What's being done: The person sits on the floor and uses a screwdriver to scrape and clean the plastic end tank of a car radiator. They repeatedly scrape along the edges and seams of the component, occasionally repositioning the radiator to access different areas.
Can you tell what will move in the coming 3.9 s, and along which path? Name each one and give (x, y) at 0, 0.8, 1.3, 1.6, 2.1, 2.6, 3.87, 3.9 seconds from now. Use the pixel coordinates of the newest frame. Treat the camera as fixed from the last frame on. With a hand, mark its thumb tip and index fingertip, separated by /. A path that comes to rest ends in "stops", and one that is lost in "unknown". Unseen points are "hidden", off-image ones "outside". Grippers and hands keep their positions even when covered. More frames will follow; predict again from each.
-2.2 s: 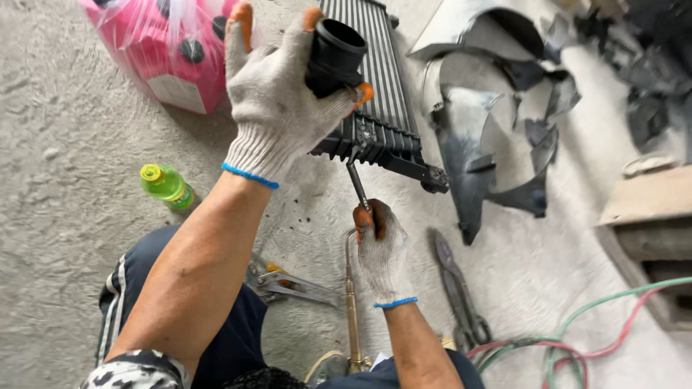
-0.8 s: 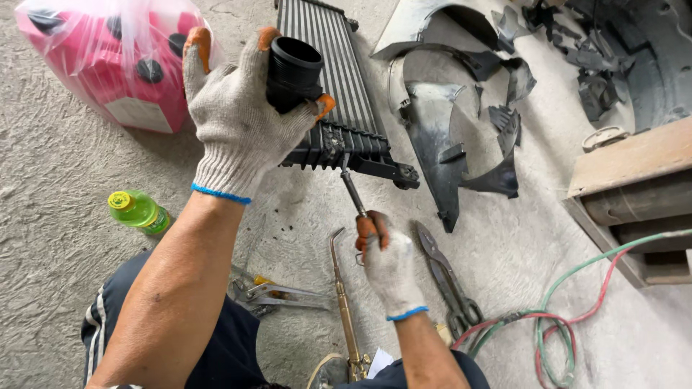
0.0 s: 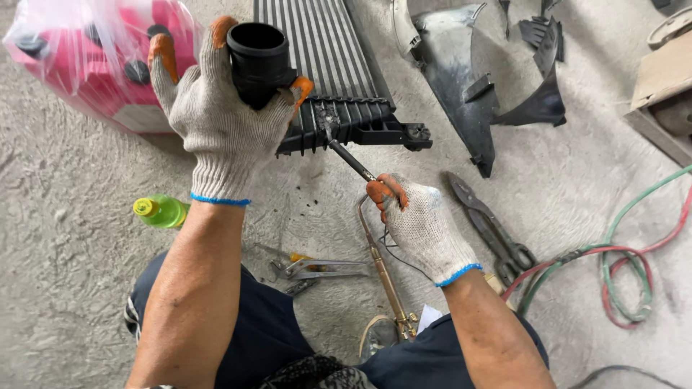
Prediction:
screwdriver-like soldering iron: (373, 180) (374, 186) (372, 187) (373, 185) (374, 187) (373, 189) (347, 209) (347, 210)
left hand: (296, 89)/(224, 22) (290, 89)/(230, 29) (287, 89)/(228, 27) (293, 89)/(230, 29) (301, 87)/(232, 32) (305, 90)/(232, 30) (279, 77)/(226, 20) (279, 77)/(227, 20)
right hand: (381, 202)/(377, 186) (389, 203)/(382, 186) (389, 207)/(385, 195) (385, 203)/(383, 192) (381, 203)/(386, 197) (379, 203)/(387, 200) (336, 220)/(352, 231) (335, 221)/(351, 231)

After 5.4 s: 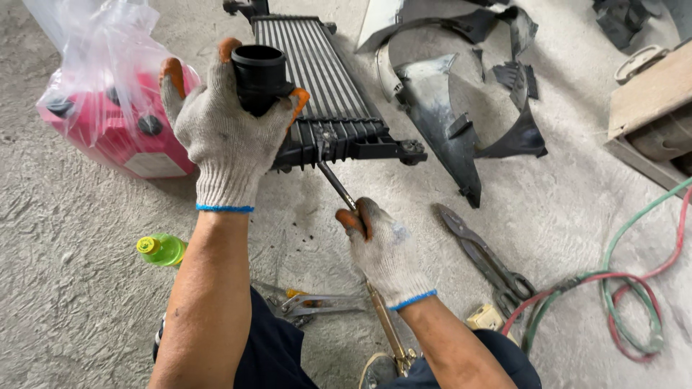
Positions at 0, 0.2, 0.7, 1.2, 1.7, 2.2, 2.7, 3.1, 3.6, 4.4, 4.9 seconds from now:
car radiator with black plastic end tank: (314, 84) (310, 84) (311, 88) (312, 98) (311, 99) (310, 99) (309, 99) (310, 98) (316, 98) (312, 103) (307, 108)
screwdriver-like soldering iron: (354, 206) (352, 209) (366, 207) (360, 197) (368, 204) (373, 213) (368, 202) (365, 192) (378, 216) (373, 214) (363, 221)
left hand: (286, 91)/(237, 44) (286, 96)/(238, 44) (300, 130)/(246, 82) (311, 160)/(264, 103) (313, 164)/(264, 108) (311, 159)/(262, 104) (313, 163)/(263, 106) stops
right hand: (342, 213)/(356, 219) (342, 218)/(355, 228) (358, 215)/(379, 224) (356, 205)/(381, 218) (380, 211)/(384, 215) (378, 223)/(391, 228) (370, 210)/(393, 223) (366, 204)/(387, 217) (380, 227)/(394, 232) (379, 221)/(387, 226) (380, 242)/(365, 245)

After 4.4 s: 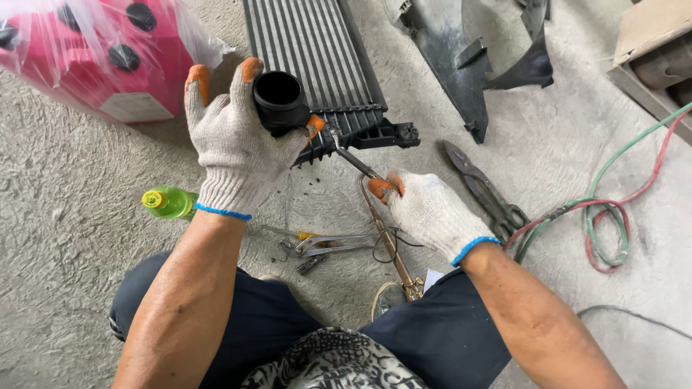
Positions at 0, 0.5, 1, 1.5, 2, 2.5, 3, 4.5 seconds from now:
car radiator with black plastic end tank: (309, 56) (304, 63) (300, 65) (296, 62) (302, 58) (307, 55) (311, 55) (321, 59)
screwdriver-like soldering iron: (376, 177) (365, 183) (363, 190) (359, 182) (362, 160) (366, 166) (359, 158) (398, 171)
left hand: (314, 124)/(256, 59) (315, 128)/(251, 61) (316, 129)/(251, 61) (315, 128)/(249, 63) (317, 131)/(252, 67) (312, 131)/(253, 67) (314, 130)/(254, 65) (311, 138)/(274, 94)
right hand: (384, 186)/(390, 188) (383, 205)/(368, 206) (370, 189)/(359, 222) (361, 186)/(361, 219) (377, 169)/(371, 181) (375, 173)/(395, 198) (357, 164)/(387, 182) (391, 180)/(417, 192)

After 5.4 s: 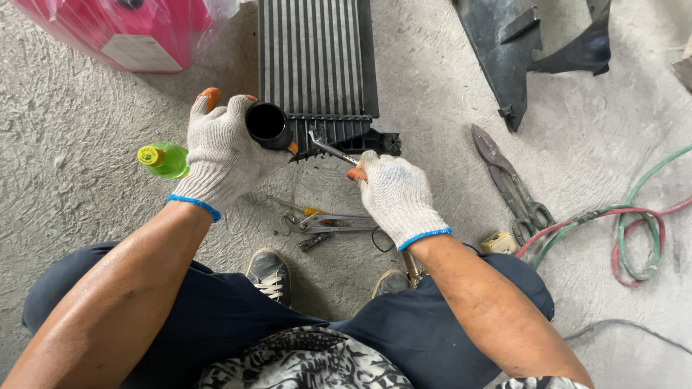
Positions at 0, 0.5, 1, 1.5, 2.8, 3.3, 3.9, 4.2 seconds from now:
screwdriver-like soldering iron: (356, 163) (349, 171) (350, 161) (348, 162) (334, 192) (343, 188) (336, 185) (335, 190)
right hand: (357, 172)/(369, 167) (353, 179)/(366, 172) (350, 174)/(362, 169) (348, 177)/(362, 161) (334, 204)/(337, 207) (343, 201)/(344, 199) (335, 195)/(338, 199) (332, 200)/(338, 202)

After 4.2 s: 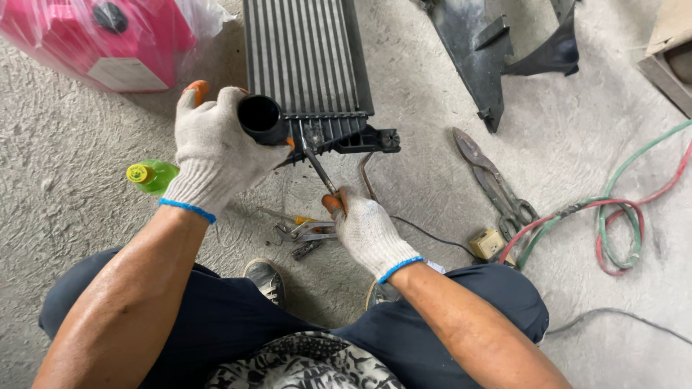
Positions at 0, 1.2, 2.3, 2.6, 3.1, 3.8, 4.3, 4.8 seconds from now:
screwdriver-like soldering iron: (333, 191) (348, 176) (349, 175) (348, 174) (347, 169) (347, 167) (347, 170) (359, 178)
right hand: (331, 201)/(336, 203) (353, 192)/(358, 186) (353, 192)/(356, 187) (351, 190)/(358, 183) (351, 187)/(357, 180) (352, 185)/(356, 180) (350, 184)/(358, 180) (363, 186)/(358, 196)

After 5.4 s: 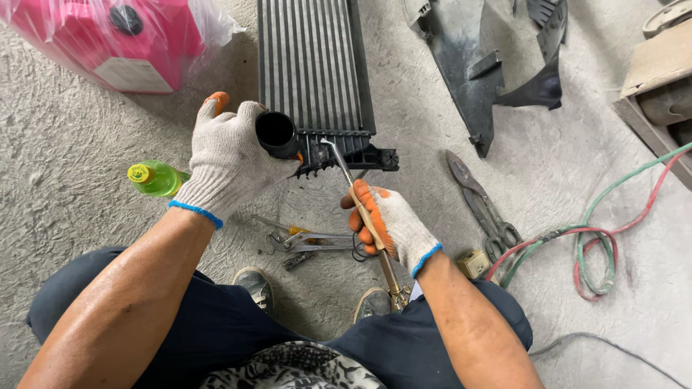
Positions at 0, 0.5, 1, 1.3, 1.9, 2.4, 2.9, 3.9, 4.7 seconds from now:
car radiator with black plastic end tank: (313, 71) (313, 74) (315, 74) (314, 74) (307, 72) (317, 54) (327, 55) (345, 51) (355, 43)
screwdriver-like soldering iron: (353, 188) (351, 187) (363, 181) (364, 181) (364, 179) (378, 195) (352, 187) (346, 154) (346, 145)
left hand: (298, 162)/(262, 112) (299, 161)/(260, 114) (298, 167)/(263, 120) (300, 165)/(263, 119) (298, 153)/(257, 112) (283, 67)/outside outside outside outside
right hand: (359, 180)/(345, 207) (356, 184)/(350, 210) (367, 177)/(366, 206) (369, 181)/(370, 208) (368, 187)/(374, 209) (378, 210)/(380, 202) (344, 196)/(346, 199) (338, 168)/(336, 159) (338, 161)/(341, 151)

